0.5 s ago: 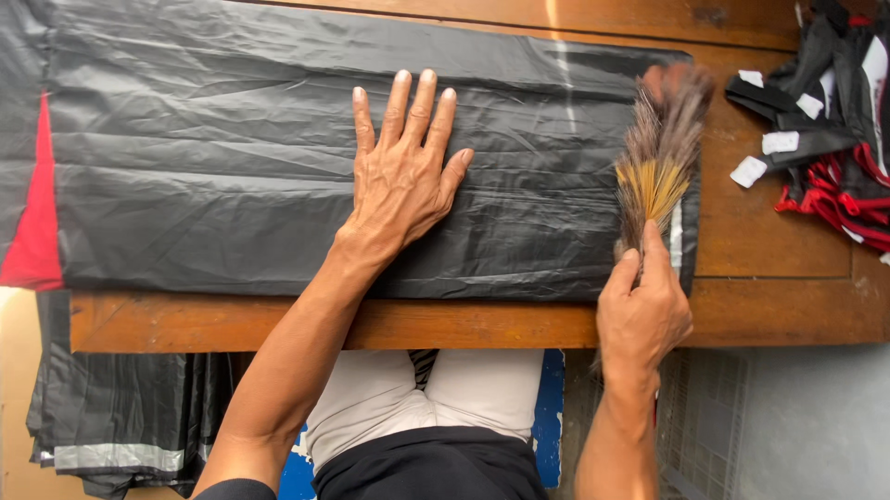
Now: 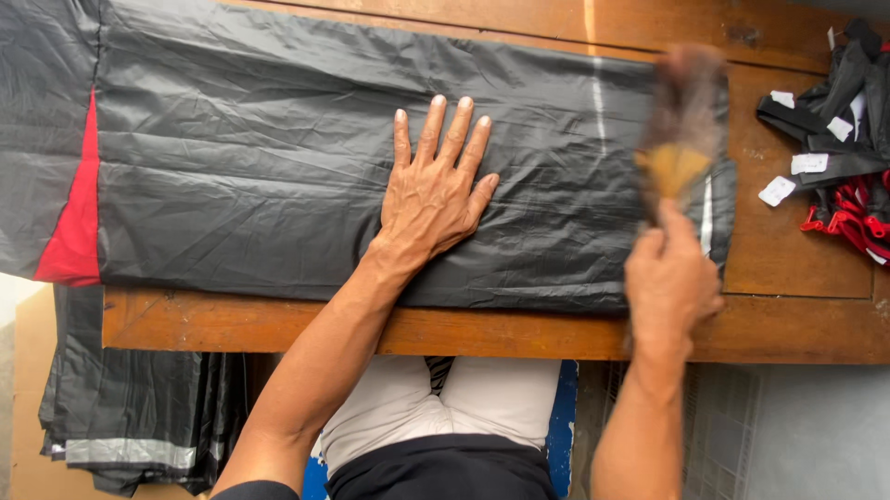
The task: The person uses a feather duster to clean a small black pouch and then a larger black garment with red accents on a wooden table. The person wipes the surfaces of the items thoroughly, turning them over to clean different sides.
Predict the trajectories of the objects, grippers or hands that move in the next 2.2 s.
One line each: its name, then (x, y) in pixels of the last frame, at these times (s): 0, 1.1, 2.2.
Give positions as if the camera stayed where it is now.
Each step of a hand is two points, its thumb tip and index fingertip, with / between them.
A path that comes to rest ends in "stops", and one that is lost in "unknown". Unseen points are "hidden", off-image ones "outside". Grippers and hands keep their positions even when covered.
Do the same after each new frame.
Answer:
feather duster: (676, 160) (698, 262) (537, 70)
left hand: (496, 183)/(489, 126) (500, 187)/(490, 128) (495, 179)/(489, 149)
right hand: (660, 236)/(666, 205) (674, 342)/(690, 315) (533, 150)/(540, 117)

